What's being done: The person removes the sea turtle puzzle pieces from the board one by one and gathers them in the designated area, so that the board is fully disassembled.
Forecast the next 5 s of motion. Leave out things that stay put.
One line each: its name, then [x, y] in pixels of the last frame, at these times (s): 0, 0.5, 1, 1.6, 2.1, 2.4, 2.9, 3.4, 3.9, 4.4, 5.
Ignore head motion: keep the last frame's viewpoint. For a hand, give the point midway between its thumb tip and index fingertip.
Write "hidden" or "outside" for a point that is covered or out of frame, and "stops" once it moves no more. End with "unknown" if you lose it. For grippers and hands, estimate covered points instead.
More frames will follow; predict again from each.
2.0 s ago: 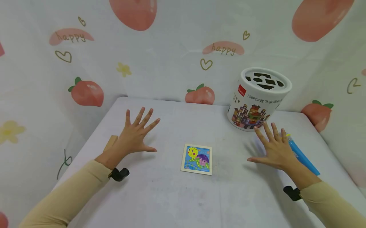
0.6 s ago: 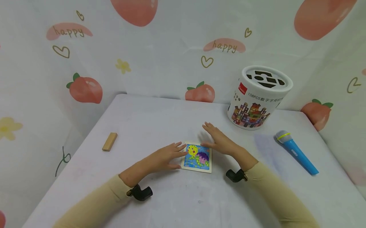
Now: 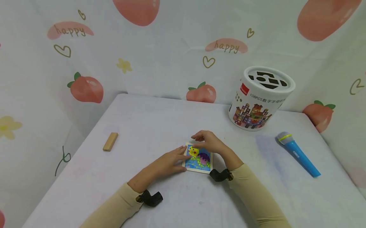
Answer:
blue corner puzzle piece with yellow turtle head: [192, 149] [192, 149] [192, 149] [192, 149] [192, 149] [192, 149] [192, 149] [195, 147] [203, 146] [211, 147] [220, 150]
right hand: [190, 143] [188, 147] [189, 147] [189, 147] [188, 147] [189, 147] [190, 146] [195, 144] [203, 143] [212, 144] [220, 147]

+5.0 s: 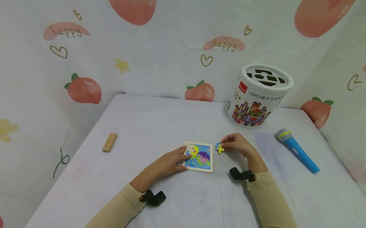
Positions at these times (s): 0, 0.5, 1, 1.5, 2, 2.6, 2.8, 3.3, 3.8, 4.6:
right hand: [220, 145] [222, 147] [222, 147] [223, 148] [223, 148] [223, 148] [223, 147] [214, 141] [197, 144] [195, 147]

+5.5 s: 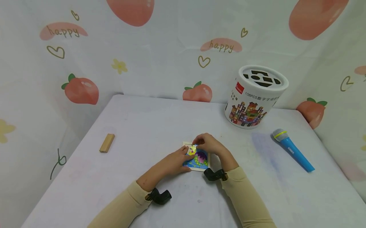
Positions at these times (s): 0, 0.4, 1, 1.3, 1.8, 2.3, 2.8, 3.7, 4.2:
blue and yellow edge puzzle piece: [197, 148] [196, 148] [196, 148] [196, 148] [197, 147] [206, 148] [214, 148] [228, 149] [230, 150]
right hand: [193, 147] [194, 146] [194, 148] [194, 148] [197, 146] [206, 146] [214, 147] [229, 147] [230, 148]

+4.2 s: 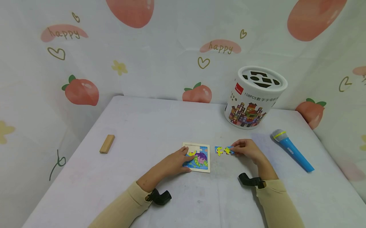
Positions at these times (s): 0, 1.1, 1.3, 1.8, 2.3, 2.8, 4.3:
right hand: [230, 149] [231, 150] [231, 150] [231, 149] [220, 147] [207, 145] [202, 148]

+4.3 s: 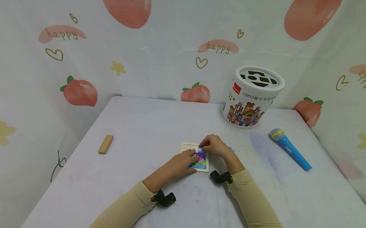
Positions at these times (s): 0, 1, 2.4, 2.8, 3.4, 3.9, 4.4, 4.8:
blue corner puzzle piece with purple tab: [202, 149] [202, 150] [201, 150] [206, 149] [212, 148] [219, 147] [227, 149] [231, 149]
right hand: [200, 148] [200, 147] [200, 149] [205, 148] [211, 146] [218, 146] [227, 147] [232, 147]

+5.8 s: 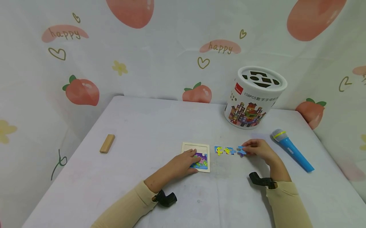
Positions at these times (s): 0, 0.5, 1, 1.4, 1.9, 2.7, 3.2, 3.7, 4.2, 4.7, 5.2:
right hand: [241, 148] [241, 149] [242, 150] [242, 150] [239, 147] [222, 145] [209, 145] [197, 148] [187, 151] [183, 153] [184, 154]

